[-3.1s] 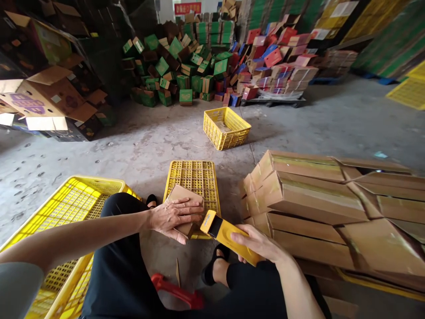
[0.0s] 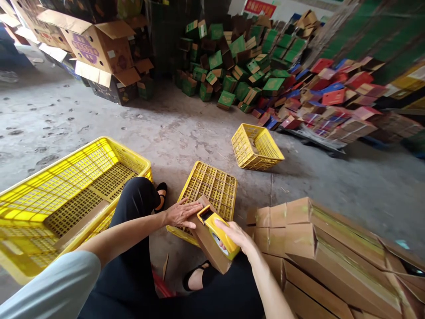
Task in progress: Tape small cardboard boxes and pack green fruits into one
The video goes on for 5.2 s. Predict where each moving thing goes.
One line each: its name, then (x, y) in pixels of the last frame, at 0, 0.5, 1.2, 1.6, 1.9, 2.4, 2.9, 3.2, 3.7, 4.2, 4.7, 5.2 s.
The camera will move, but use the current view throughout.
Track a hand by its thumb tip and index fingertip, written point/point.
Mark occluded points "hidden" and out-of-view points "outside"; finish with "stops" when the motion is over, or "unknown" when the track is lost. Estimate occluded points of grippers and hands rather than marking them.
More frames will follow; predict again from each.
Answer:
small brown cardboard box: (209, 237) (210, 239) (210, 236) (208, 235) (208, 237) (210, 237) (209, 236) (209, 236) (211, 235) (211, 226) (213, 227) (215, 228)
yellow tape dispenser: (218, 232) (223, 237) (229, 243) (229, 243) (231, 249) (233, 253) (236, 258) (236, 259) (241, 265) (238, 256) (240, 265) (240, 266)
left hand: (196, 229)/(204, 208) (198, 242)/(209, 213) (199, 245)/(211, 216) (203, 246)/(214, 217) (202, 247)/(214, 219) (204, 250)/(217, 223) (203, 248)/(216, 224) (206, 255)/(220, 228) (206, 250)/(220, 228) (211, 245)/(223, 225) (211, 248)/(224, 227) (212, 258)/(226, 231)
right hand: (216, 219)/(217, 233) (220, 223)/(222, 237) (225, 230)/(228, 243) (224, 228)/(227, 243) (227, 235)/(230, 249) (230, 237)/(232, 251) (232, 244)/(235, 256) (233, 243)/(235, 256) (237, 250)/(239, 264) (236, 239)/(235, 255) (238, 249)/(237, 264) (238, 250)/(237, 266)

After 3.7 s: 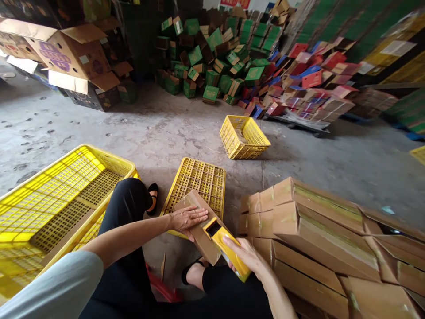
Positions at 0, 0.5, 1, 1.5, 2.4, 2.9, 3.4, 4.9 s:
small brown cardboard box: (199, 225) (198, 217) (201, 217) (203, 217) (203, 218) (204, 218) (198, 204) (198, 204)
yellow tape dispenser: (227, 248) (223, 240) (226, 248) (226, 249) (231, 262) (232, 268) (219, 246) (221, 259)
left hand: (195, 240)/(208, 218) (198, 234)/(210, 214) (200, 237)/(212, 215) (201, 247)/(214, 219) (201, 253)/(217, 226) (201, 253)/(217, 227) (195, 232)/(207, 217) (196, 242)/(211, 222)
right hand: (222, 235)/(226, 247) (220, 224)/(221, 240) (223, 233)/(224, 248) (223, 235)/(224, 250) (229, 247)/(229, 261) (229, 253)/(230, 266) (217, 232)/(216, 247) (221, 245)/(218, 257)

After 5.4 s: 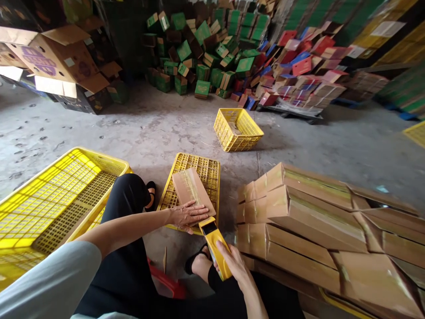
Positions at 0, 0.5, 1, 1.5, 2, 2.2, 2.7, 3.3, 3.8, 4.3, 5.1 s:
small brown cardboard box: (193, 196) (194, 197) (193, 198) (194, 200) (194, 202) (193, 203) (187, 201) (198, 215) (184, 208) (188, 211) (193, 211)
yellow tape dispenser: (217, 248) (218, 252) (216, 250) (214, 248) (215, 244) (215, 255) (219, 244) (225, 228) (211, 209) (216, 206) (216, 208)
left hand: (195, 233)/(208, 217) (194, 233)/(208, 216) (194, 236)/(209, 215) (194, 184)/(194, 174) (185, 178)/(183, 174) (185, 180)/(182, 174) (177, 176)/(176, 174) (184, 186)/(190, 185) (185, 180)/(199, 175) (179, 213)/(193, 189) (180, 217)/(194, 203)

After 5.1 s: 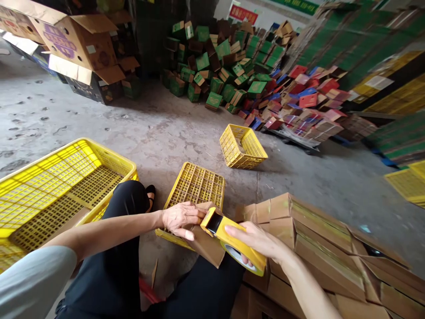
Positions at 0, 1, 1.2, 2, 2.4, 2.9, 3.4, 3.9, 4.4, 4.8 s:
yellow tape dispenser: (234, 241) (237, 249) (237, 249) (240, 253) (242, 255) (247, 262) (249, 265) (255, 276) (252, 276) (257, 284)
left hand: (192, 242)/(205, 226) (194, 250)/(209, 229) (190, 251)/(209, 230) (187, 247)/(204, 224) (191, 260)/(215, 230) (191, 252)/(211, 228) (197, 264)/(219, 232) (195, 260)/(218, 233) (204, 270)/(227, 245) (204, 268)/(227, 244)
right hand: (224, 227)/(234, 244) (228, 236)/(235, 251) (227, 236)/(235, 250) unknown

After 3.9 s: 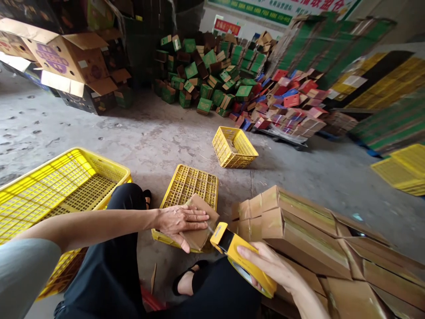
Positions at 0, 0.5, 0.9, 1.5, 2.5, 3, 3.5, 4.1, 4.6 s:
small brown cardboard box: (197, 222) (199, 221) (198, 221) (199, 224) (188, 223) (189, 238) (184, 238) (188, 238) (188, 238)
yellow tape dispenser: (243, 259) (241, 259) (246, 266) (246, 275) (224, 262) (199, 235) (190, 226) (193, 231) (195, 234)
left hand: (188, 250)/(208, 223) (196, 259)/(217, 234) (196, 256)/(216, 233) (198, 257)/(215, 238) (186, 193)/(191, 202) (180, 191)/(185, 195) (169, 203)/(179, 204) (170, 228)/(179, 208) (169, 246)/(182, 215)
right hand: (236, 245)/(239, 253) (236, 247)/(237, 253) (243, 253)/(242, 259) (246, 262)/(242, 268) (219, 249)/(222, 257) (195, 222)/(197, 237) (183, 214)/(186, 224) (188, 221)/(192, 234) (190, 223)/(193, 236)

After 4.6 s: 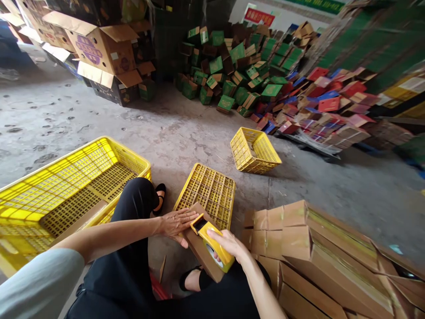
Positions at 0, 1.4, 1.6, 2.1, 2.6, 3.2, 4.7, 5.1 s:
small brown cardboard box: (205, 244) (206, 241) (205, 240) (205, 241) (207, 243) (207, 242) (209, 235) (208, 236)
yellow tape dispenser: (213, 242) (219, 249) (220, 252) (221, 253) (224, 257) (229, 266) stops
left hand: (185, 248)/(200, 219) (190, 253)/(204, 223) (192, 254)/(204, 224) (195, 256)/(207, 225) (196, 262)/(210, 229) (197, 259)/(210, 229) (200, 253)/(215, 227) (203, 259)/(219, 233)
right hand: (208, 229)/(211, 243) (213, 236)/(218, 250) (216, 239)/(219, 253) (215, 240)/(219, 253) (219, 242)/(222, 256) (225, 252)/(228, 266) stops

